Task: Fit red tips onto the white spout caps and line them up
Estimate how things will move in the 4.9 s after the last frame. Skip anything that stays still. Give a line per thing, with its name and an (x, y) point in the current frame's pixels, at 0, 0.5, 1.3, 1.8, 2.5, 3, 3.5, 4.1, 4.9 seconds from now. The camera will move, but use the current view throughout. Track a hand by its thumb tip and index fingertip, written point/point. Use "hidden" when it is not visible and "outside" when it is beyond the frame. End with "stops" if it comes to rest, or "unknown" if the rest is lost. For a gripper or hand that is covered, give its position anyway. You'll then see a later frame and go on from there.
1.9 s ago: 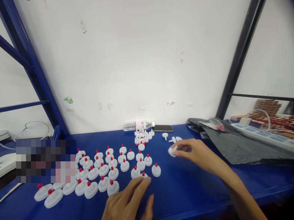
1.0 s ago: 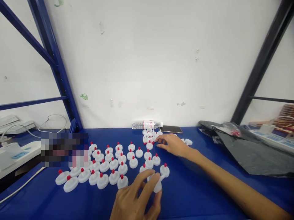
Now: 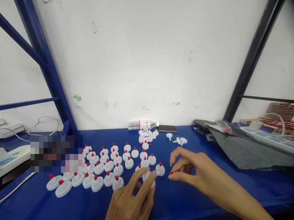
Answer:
white spout cap: (150, 180) (152, 178) (179, 168) (168, 166) stops
white spout cap: (169, 136) (169, 136) (169, 136) (169, 136) (167, 135) (149, 185) (147, 179) (150, 183) (159, 189)
small red tip: (171, 174) (164, 180) (179, 162) (169, 160) stops
small red tip: hidden hidden hidden hidden hidden hidden (150, 143) (156, 181) (160, 183)
left hand: (148, 187)/(155, 174) (142, 190)/(159, 179) (150, 195)/(158, 181) (147, 192)/(158, 180) unknown
right hand: (168, 177)/(169, 168) (163, 182)/(162, 171) (176, 156)/(179, 171) (166, 152)/(165, 161) (167, 135)/(166, 137) (150, 174)/(142, 168) (152, 146)/(151, 147) (156, 180)/(154, 182) (160, 187)/(149, 182)

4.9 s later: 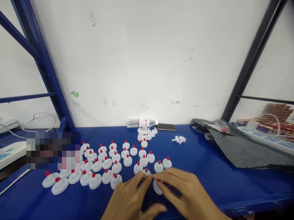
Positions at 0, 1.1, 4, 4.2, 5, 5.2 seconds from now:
white spout cap: (158, 186) (154, 179) stops
white spout cap: (182, 139) (186, 142) (175, 159) stops
white spout cap: (176, 139) (176, 139) (176, 139) (176, 139) (152, 182) (147, 180)
small red tip: (159, 180) (154, 172) stops
left hand: (163, 201)/(155, 180) (148, 190)/(150, 200) unknown
right hand: (159, 184)/(148, 180) (187, 144)/(186, 145) (174, 153)/(171, 146) (177, 136)/(174, 133) (151, 160)/(146, 157) (147, 141)/(144, 140)

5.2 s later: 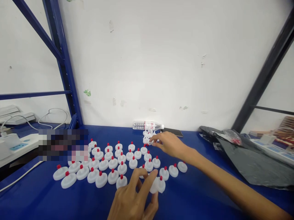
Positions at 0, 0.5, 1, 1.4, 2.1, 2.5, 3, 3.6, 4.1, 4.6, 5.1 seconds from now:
white spout cap: (153, 185) (153, 183) (153, 183) (154, 184) (170, 159) (166, 156) stops
white spout cap: hidden hidden hidden (161, 136) (161, 136) (161, 136) (163, 134) (152, 186) stops
small red tip: hidden hidden (150, 139) (161, 174) (171, 155) (168, 150) stops
small red tip: hidden hidden hidden (150, 140) (150, 140) (150, 140) (150, 140) (150, 140) (150, 140) (159, 158) (156, 176)
left hand: (149, 187)/(157, 173) (150, 187)/(155, 170) (151, 187)/(155, 170) (152, 188)/(155, 169) (155, 192)/(155, 169) (150, 188)/(156, 175) (149, 185)/(155, 173) (154, 188)/(157, 173) (154, 188)/(156, 172) (157, 188)/(154, 166) (156, 188)/(148, 159)
right hand: (154, 144)/(151, 143) (148, 146)/(147, 143) (153, 139)/(153, 140) (166, 175)/(159, 173) (172, 154)/(168, 156) (163, 152)/(162, 150) (164, 132)/(163, 135) (152, 143)/(151, 145) (152, 146)/(152, 147) (157, 160)/(155, 155) (151, 180)/(149, 175)

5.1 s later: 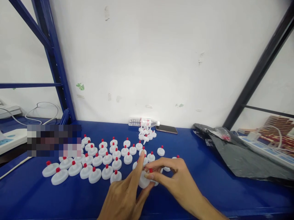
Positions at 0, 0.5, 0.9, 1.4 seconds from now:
small red tip: (151, 170) (152, 168) (154, 178) (156, 176)
left hand: (150, 182)/(143, 155) (152, 185)/(146, 157) (151, 185)/(145, 157) (152, 186)/(149, 158)
right hand: (145, 175)/(143, 170) (147, 179)/(148, 170) (149, 181)/(150, 183) (151, 180)/(150, 181)

